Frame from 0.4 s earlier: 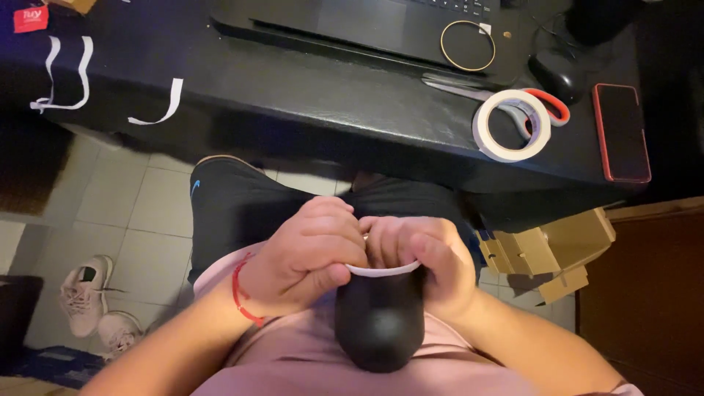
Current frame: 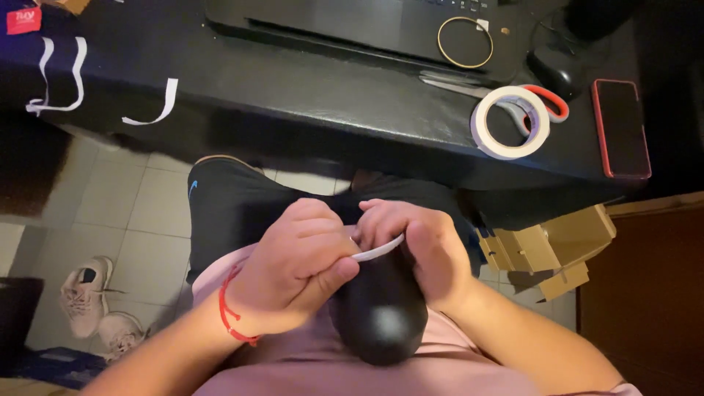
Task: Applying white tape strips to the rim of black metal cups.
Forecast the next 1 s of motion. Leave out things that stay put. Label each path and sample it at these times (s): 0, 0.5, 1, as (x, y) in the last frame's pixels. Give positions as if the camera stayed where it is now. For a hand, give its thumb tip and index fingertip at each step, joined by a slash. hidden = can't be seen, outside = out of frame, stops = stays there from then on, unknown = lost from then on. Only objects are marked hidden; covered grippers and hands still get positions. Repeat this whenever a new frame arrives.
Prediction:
black metal cup with white-taped rim: (378, 303) (393, 301) (387, 308)
left hand: (352, 262)/(347, 275) (343, 257)/(352, 225) (347, 272)/(350, 212)
right hand: (419, 222)/(379, 260) (424, 221)/(418, 256) (450, 248)/(431, 286)

